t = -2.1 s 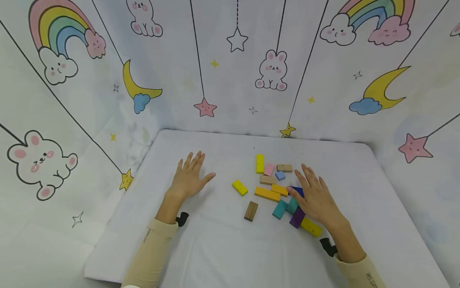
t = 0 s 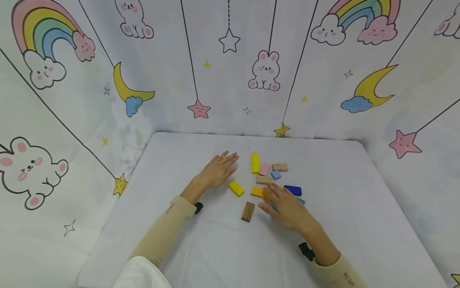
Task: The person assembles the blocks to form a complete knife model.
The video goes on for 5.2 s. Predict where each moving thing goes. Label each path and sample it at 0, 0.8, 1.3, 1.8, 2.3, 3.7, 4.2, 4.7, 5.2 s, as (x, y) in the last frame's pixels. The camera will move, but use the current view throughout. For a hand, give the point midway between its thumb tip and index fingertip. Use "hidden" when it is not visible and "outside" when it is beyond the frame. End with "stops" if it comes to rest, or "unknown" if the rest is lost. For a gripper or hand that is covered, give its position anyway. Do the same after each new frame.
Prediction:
long yellow block: (255, 163) (255, 163) (256, 164) (253, 163) (247, 164) (233, 166) (231, 167) (226, 169) (222, 171)
long orange block: (261, 193) (261, 193) (261, 193) (261, 193) (260, 192) (257, 186) (257, 185) (254, 183) (252, 182)
left hand: (238, 163) (245, 163) (249, 168) (249, 169) (244, 170) (231, 172) (228, 173) (224, 176) (221, 178)
right hand: (263, 198) (259, 203) (259, 204) (258, 205) (256, 205) (254, 197) (254, 196) (251, 194) (249, 192)

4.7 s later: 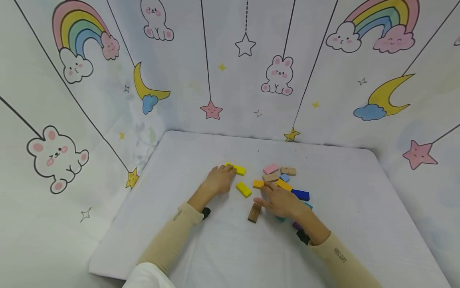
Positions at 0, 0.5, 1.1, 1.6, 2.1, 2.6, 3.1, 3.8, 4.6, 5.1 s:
long yellow block: (236, 169) (232, 170) stops
long orange block: (263, 185) (261, 183) (257, 181) (253, 178) (250, 175) stops
right hand: (260, 195) (257, 193) (254, 189) (250, 186) (247, 184) (246, 183) (247, 182) (262, 181) (264, 184) (266, 187)

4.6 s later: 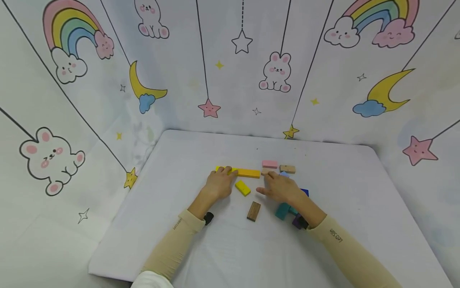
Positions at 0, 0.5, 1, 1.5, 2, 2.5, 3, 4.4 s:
right hand: (262, 183) (264, 185) (265, 186) (265, 187) (264, 186) (267, 184) (278, 183) (284, 195)

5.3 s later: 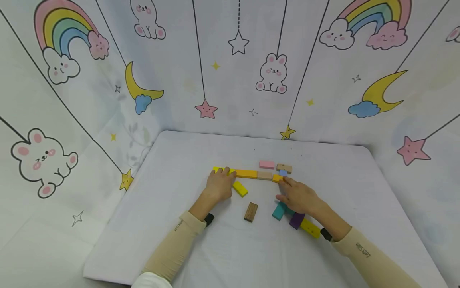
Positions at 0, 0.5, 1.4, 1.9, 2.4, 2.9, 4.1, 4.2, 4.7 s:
dark blue block: (299, 192) (299, 192) (299, 192) (299, 192) (296, 193) (298, 191) (297, 181) stops
right hand: (280, 191) (279, 188) (280, 186) (287, 192) (294, 199) (295, 204) (296, 193) stops

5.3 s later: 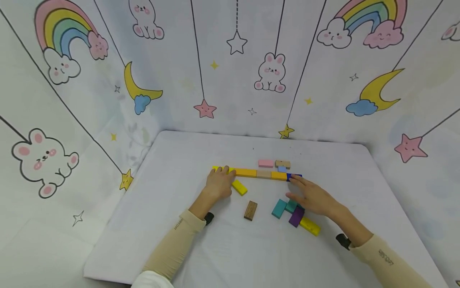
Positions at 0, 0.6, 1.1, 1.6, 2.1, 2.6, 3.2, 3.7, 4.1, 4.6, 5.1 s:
short yellow block: (239, 187) (239, 187) (239, 187) (239, 188) (240, 188) (245, 188) (248, 187) (251, 187) (252, 184) (252, 181) (252, 180)
right hand: (290, 188) (262, 191) (246, 197) (244, 201) (248, 200) (253, 197) (255, 199) (257, 199) (258, 197) (258, 194) (258, 193)

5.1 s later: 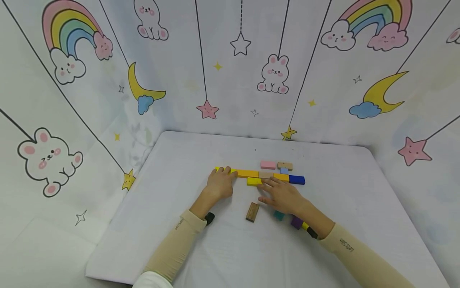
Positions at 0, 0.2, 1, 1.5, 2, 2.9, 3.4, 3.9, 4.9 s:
dark brown wooden block: (252, 212) (252, 212) (252, 212) (252, 212) (253, 212) (261, 208) (264, 205) (270, 199) (271, 189)
right hand: (260, 194) (260, 194) (257, 200) (257, 217) (258, 227) (261, 223) (264, 220) (267, 212) (267, 199)

